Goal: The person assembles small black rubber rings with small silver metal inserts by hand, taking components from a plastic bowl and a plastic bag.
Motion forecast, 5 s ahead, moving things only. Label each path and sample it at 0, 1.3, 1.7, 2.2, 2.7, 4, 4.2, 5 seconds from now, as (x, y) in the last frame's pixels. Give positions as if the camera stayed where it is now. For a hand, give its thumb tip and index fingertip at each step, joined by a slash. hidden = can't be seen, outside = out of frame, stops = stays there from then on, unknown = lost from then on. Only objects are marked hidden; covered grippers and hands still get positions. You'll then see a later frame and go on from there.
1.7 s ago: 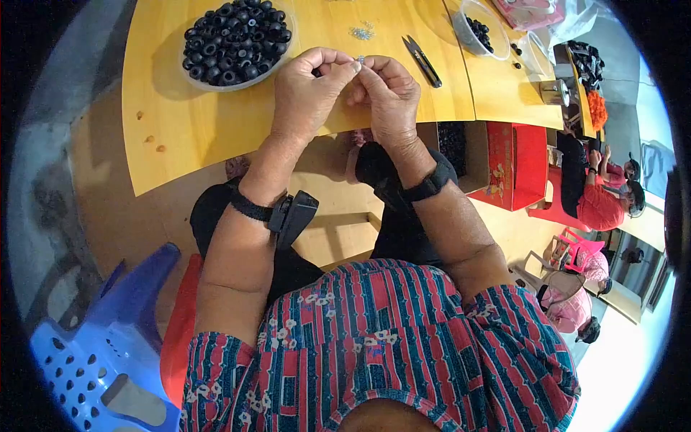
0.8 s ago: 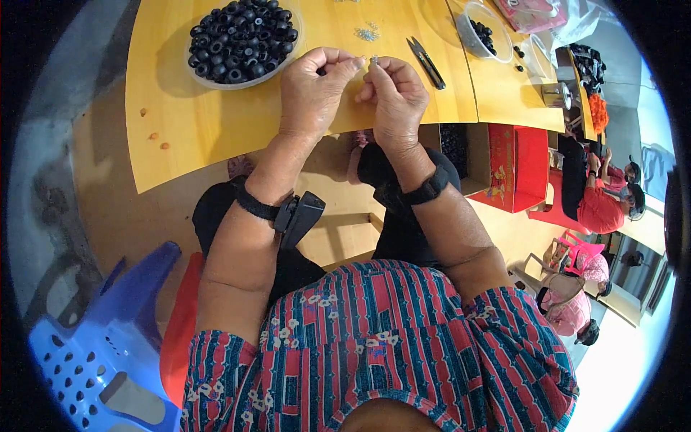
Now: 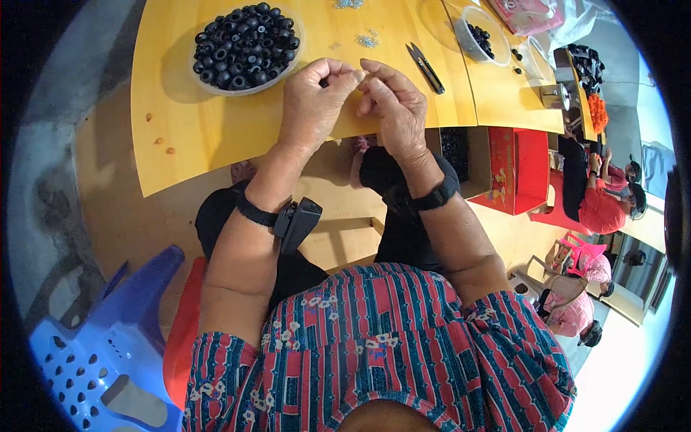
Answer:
black round hollow ring housing: (324, 82) (340, 76) (344, 79) (351, 78) (350, 75) (351, 74) (352, 74) (358, 78)
left hand: (357, 77)/(352, 81) (352, 81)/(360, 69) (350, 87)/(357, 71) (354, 91)/(353, 74) (351, 84)/(354, 68) (346, 77)/(356, 71) (346, 78)/(355, 71) (355, 83)/(360, 75)

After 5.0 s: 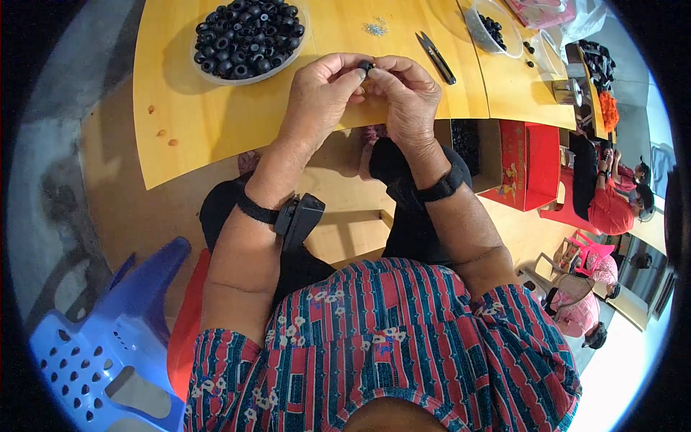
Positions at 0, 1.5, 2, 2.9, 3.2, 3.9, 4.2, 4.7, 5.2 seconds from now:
black round hollow ring housing: (365, 67) (367, 69) (371, 70) hidden hidden hidden hidden hidden (387, 77)
left hand: (362, 72)/(367, 64) (363, 71)/(371, 68) (366, 74)/(374, 72) (390, 90)/(385, 79) (388, 87)/(384, 72) (382, 86)/(374, 80) (382, 81)/(382, 68) (386, 88)/(388, 75) (382, 84)/(384, 82)
right hand: (377, 72)/(379, 65) (375, 74)/(370, 62) (379, 77)/(374, 68) (309, 37)/(296, 31) (305, 42)/(295, 35) (296, 41)/(293, 30) (299, 38)/(299, 29) (309, 44)/(311, 36) (307, 34)/(307, 27)

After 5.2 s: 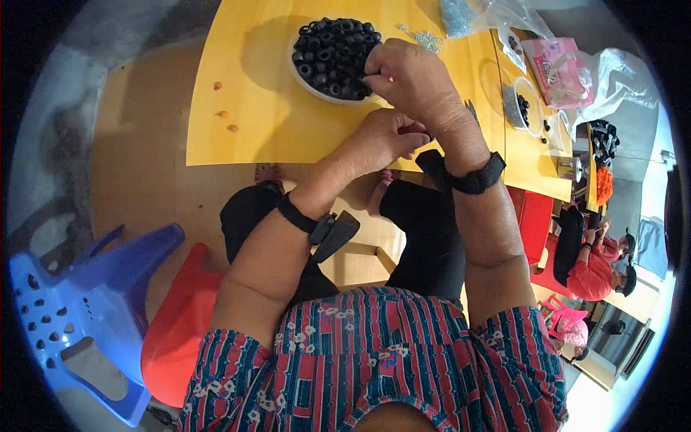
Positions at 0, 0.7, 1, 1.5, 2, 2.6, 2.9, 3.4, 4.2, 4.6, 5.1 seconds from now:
black round hollow ring housing: (430, 135) (425, 139) (422, 142) (422, 146) (416, 119) (408, 111) (403, 112) (404, 111) (402, 113) stops
small black plunger piece: hidden (396, 85) (396, 85) (416, 84) (440, 84) (446, 103) (446, 105) (430, 108) (415, 111) stops
left hand: (426, 140)/(425, 138) (423, 142)/(424, 142) (418, 144)/(418, 142) (417, 150)/(418, 149) (413, 125)/(417, 122) (409, 118)/(410, 110) (405, 117)/(406, 113) (405, 121)/(404, 109) (402, 122)/(398, 112) (401, 121)/(399, 111) (395, 120)/(396, 109)
right hand: (377, 77)/(379, 71) (414, 110)/(418, 107) (415, 85)/(415, 62) (393, 71)/(382, 57) (442, 86)/(433, 76) (451, 108)/(446, 94) (450, 109)/(445, 95) (434, 110)/(428, 99) (418, 113)/(415, 105) (415, 118)/(413, 109) (413, 114)/(407, 107)

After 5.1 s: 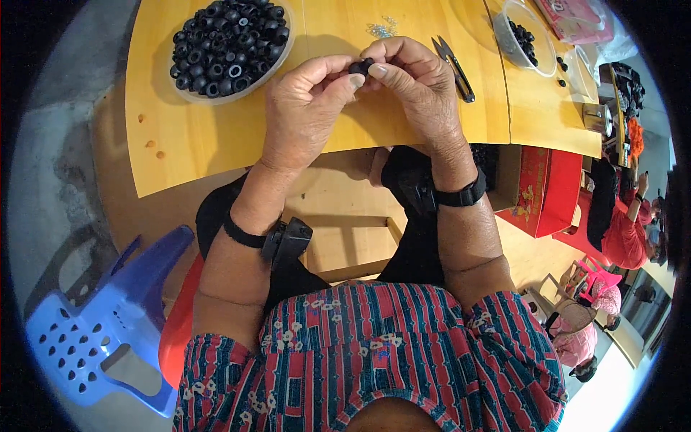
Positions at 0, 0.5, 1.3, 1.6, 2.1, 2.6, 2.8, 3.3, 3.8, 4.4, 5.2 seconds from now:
left hand: (356, 80)/(356, 67) (346, 65)/(352, 56) (350, 77)/(354, 58) stops
right hand: (374, 68)/(365, 62) (376, 63)/(367, 57) (378, 64)/(372, 59) (378, 64)/(373, 58) (377, 64)/(367, 57) (377, 66)/(373, 59) (377, 65)/(371, 54) (382, 66)/(379, 59) (382, 64)/(373, 51) (378, 64)/(373, 57) (374, 68)/(372, 63)

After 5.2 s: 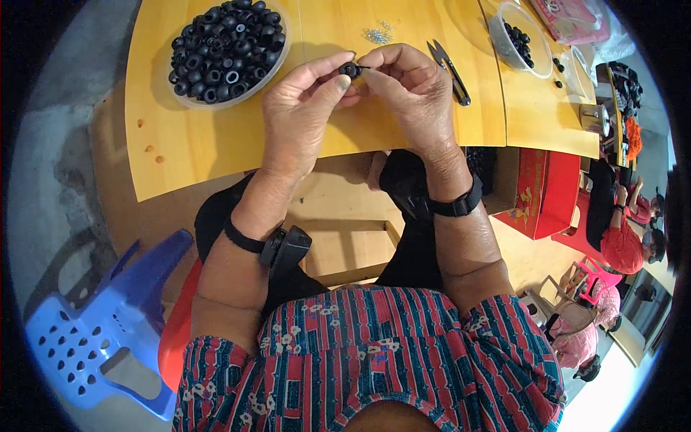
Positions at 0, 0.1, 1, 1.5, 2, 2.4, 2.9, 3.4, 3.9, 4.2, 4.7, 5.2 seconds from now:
right hand: (368, 72)/(366, 67) (367, 73)/(366, 65) (367, 73)/(363, 65) (365, 73)/(361, 66) (366, 71)/(363, 67) (369, 70)/(361, 63) (369, 74)/(364, 66) (372, 75)/(369, 68) (373, 79)/(367, 61) (370, 79)/(354, 71) (365, 83)/(356, 81) (359, 92)/(351, 78)

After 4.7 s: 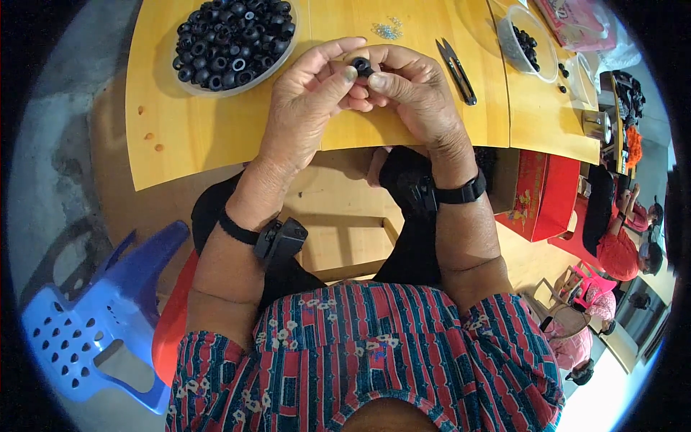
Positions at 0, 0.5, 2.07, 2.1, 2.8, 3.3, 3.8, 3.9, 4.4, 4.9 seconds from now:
right hand: (370, 77)/(361, 75) (363, 86)/(356, 72) (368, 80)/(366, 82) (367, 81)/(367, 83) (370, 72)/(347, 66) (386, 71)/(353, 65) (390, 65)/(354, 63) (392, 63)/(354, 60) (374, 65)/(363, 52) (372, 69)/(368, 54)

